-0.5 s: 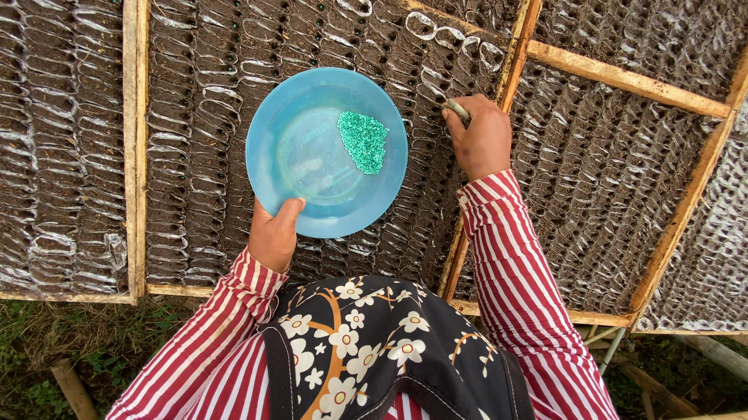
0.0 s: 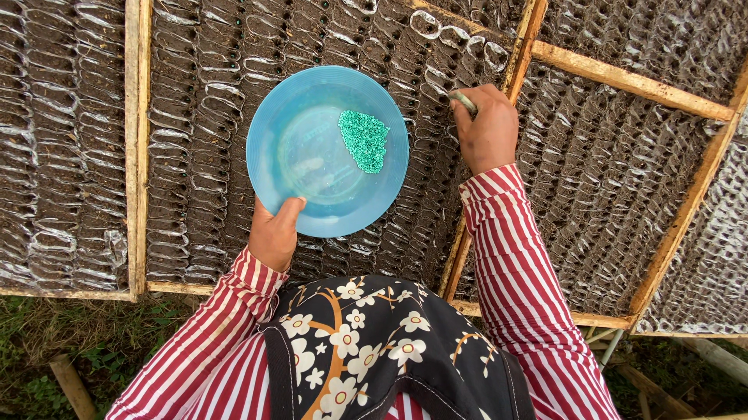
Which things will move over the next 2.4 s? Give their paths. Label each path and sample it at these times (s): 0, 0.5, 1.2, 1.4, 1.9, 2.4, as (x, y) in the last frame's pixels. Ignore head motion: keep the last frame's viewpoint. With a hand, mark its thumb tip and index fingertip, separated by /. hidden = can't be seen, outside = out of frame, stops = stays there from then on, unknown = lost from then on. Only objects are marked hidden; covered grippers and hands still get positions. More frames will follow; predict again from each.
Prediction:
blue plastic plate of green seeds: (327, 152) (328, 150) (343, 156) (348, 157) (347, 150) (354, 131)
small wooden stick: (464, 102) (468, 97) (445, 127) (446, 127) (495, 94) (477, 97)
left hand: (301, 203)/(286, 169) (300, 202)/(286, 168) (313, 200)/(305, 167) (317, 205)/(311, 168) (315, 192)/(314, 159) (324, 172)/(323, 142)
right hand: (456, 102)/(455, 98) (458, 98)/(456, 95) (406, 140)/(411, 130) (410, 133)/(413, 131) (472, 82)/(467, 79) (449, 93)/(446, 90)

